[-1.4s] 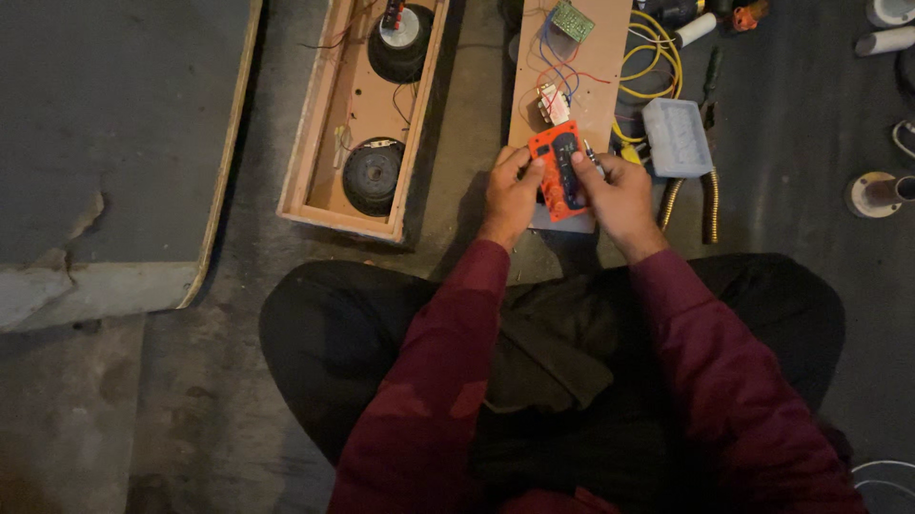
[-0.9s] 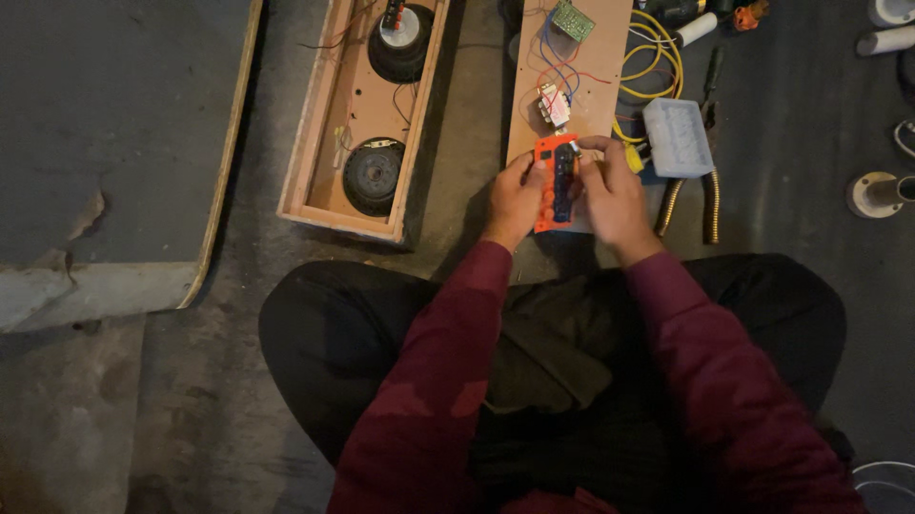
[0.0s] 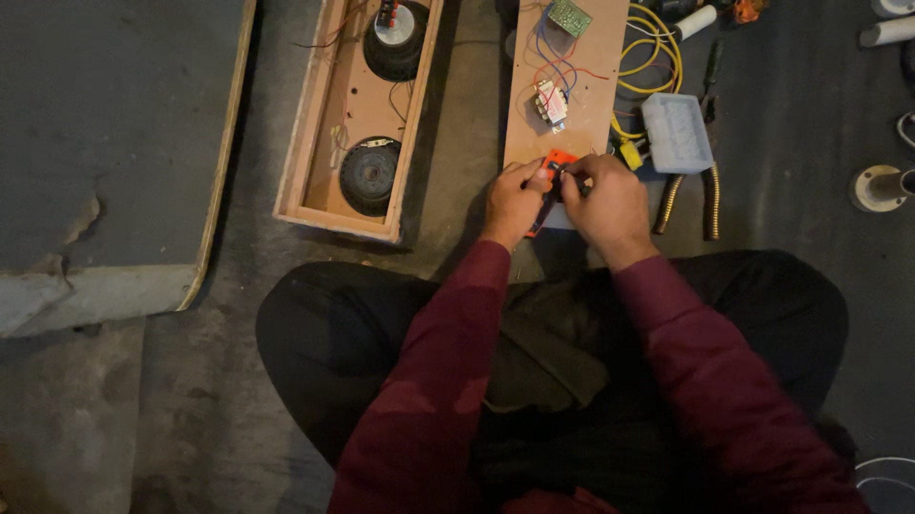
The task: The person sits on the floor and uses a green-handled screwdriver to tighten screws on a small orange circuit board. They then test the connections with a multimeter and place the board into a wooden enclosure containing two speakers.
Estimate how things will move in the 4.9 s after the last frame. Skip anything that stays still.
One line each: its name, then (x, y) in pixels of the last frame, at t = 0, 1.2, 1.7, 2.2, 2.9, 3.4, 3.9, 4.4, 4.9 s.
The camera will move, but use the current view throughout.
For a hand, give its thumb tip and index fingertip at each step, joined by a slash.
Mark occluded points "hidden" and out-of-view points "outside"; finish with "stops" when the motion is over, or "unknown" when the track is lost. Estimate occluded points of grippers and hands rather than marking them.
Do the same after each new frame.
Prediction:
orange circuit board panel: (548, 186) (538, 180) (548, 171) (535, 163) stops
green-handled screwdriver: hidden (576, 177) (588, 171) (591, 160) (609, 164) (582, 179) (572, 184) (562, 188) (562, 188)
left hand: (542, 176)/(544, 163) (520, 160)/(535, 161) (542, 167)/(540, 151) (534, 166)/(524, 152) (527, 169)/(520, 157) stops
right hand: (566, 177)/(575, 171) (558, 184)/(560, 175) (565, 173)/(570, 166) (586, 158)/(587, 140) (580, 153)/(575, 153) (561, 177)/(568, 169) (551, 183)/(559, 169) (546, 186)/(557, 170) (545, 187)/(560, 172)

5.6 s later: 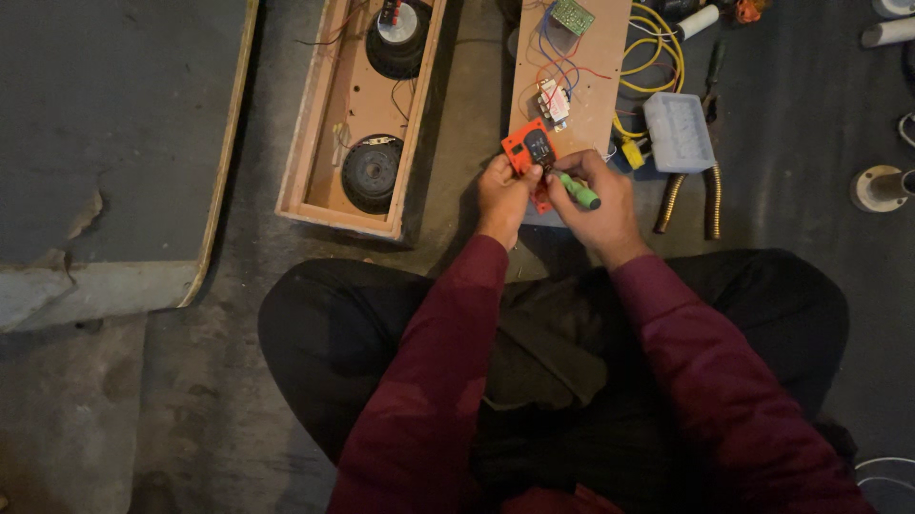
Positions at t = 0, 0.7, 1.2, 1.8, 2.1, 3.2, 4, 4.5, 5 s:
orange circuit board panel: (535, 163) (535, 169) (528, 179) (534, 181) (537, 182) (543, 173) (555, 172) stops
green-handled screwdriver: (569, 183) (596, 168) (618, 146) (598, 150) (595, 151) (579, 166) (600, 153) stops
left hand: (537, 168)/(531, 156) (534, 166)/(523, 142) (531, 166)/(525, 151) (542, 171)/(532, 148) (543, 172)/(531, 146) (522, 152)/(544, 155) (527, 152)/(551, 157) (535, 153)/(556, 156) (539, 157)/(555, 160)
right hand: (551, 179)/(563, 167) (575, 158)/(582, 154) (601, 142)/(592, 161) (580, 156)/(579, 149) (572, 154)/(576, 143) (554, 175)/(558, 165) (580, 154)/(579, 157) stops

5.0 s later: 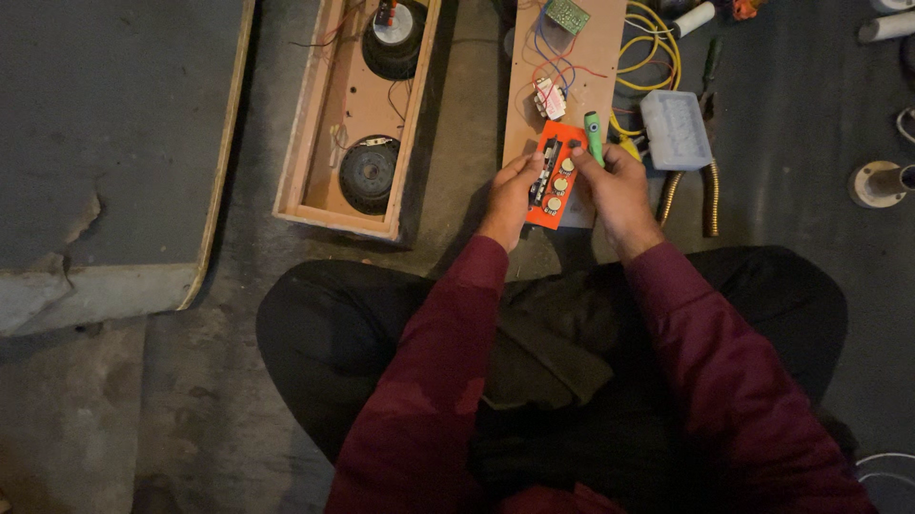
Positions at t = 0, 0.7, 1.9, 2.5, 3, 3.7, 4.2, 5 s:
left hand: (537, 156)/(553, 159) (545, 158)/(555, 157) (548, 161)/(559, 159) (567, 177)/(561, 155) (571, 179)/(566, 155) (564, 169)/(560, 152) (564, 168)/(557, 149) (575, 188)/(554, 141)

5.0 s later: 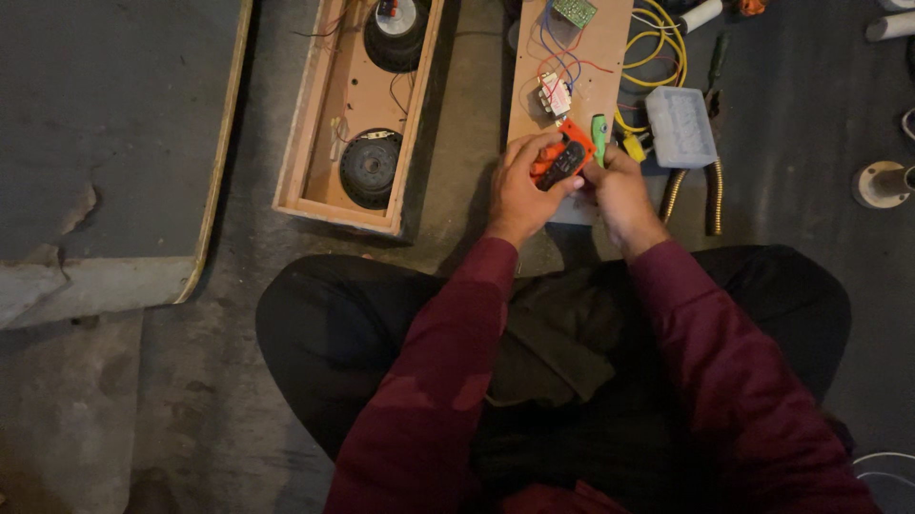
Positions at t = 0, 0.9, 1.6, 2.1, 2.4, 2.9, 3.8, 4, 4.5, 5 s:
orange circuit board panel: (563, 157) (554, 171) (549, 177) (545, 182) (543, 184) (544, 183) (542, 184) (544, 185) (545, 183) (555, 182)
left hand: (578, 185)/(557, 137) (545, 155)/(544, 143) (540, 159)/(540, 139) (537, 166)/(533, 137) (534, 167)/(530, 139) (533, 167)/(531, 146) (531, 167)/(529, 145) (532, 167)/(531, 148) (534, 164)/(531, 143) (553, 162)/(554, 148)
right hand: (586, 161)/(577, 156) (573, 152)/(565, 157) (613, 132)/(573, 151) (598, 136)/(579, 157) (593, 137)/(584, 148) (589, 140)/(583, 144) (578, 147)/(582, 150) (574, 148)/(584, 146) (573, 158)/(578, 147) (591, 140)/(583, 146)

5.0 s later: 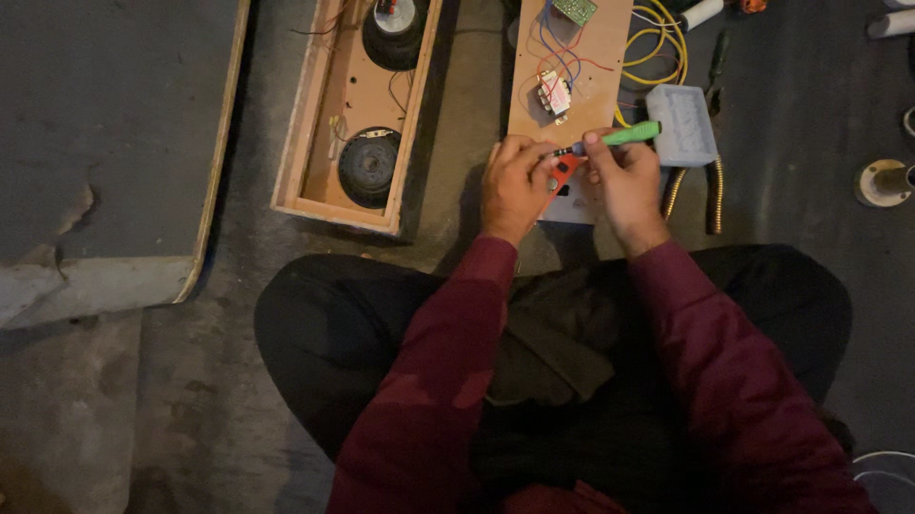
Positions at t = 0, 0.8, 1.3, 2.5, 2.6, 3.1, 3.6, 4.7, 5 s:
left hand: (553, 160)/(555, 146) (545, 181)/(543, 158) (542, 181)/(542, 155) (565, 186)/(559, 159) (564, 186)/(559, 161) (566, 191)/(562, 161) (565, 195)/(556, 158) (551, 194)/(555, 156) (568, 195)/(558, 158)
right hand: (592, 138)/(584, 143) (611, 141)/(609, 150) (596, 141)/(599, 144) (598, 139)/(605, 136) (598, 140)/(604, 137) (590, 140)/(597, 136) (589, 141)/(587, 141) (572, 151)/(595, 138) (596, 144)/(593, 147)

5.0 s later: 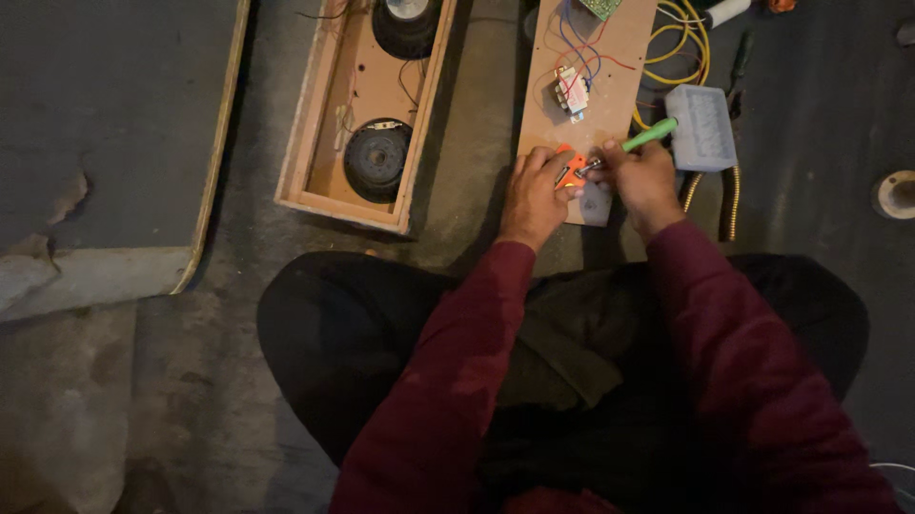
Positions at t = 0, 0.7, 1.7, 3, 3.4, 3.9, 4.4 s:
right hand: (612, 141)/(608, 144) (598, 138)/(612, 132) (604, 143)/(613, 138) (599, 139)/(612, 130) (609, 136)/(624, 128) (600, 137)/(619, 126) (609, 141)/(625, 132)

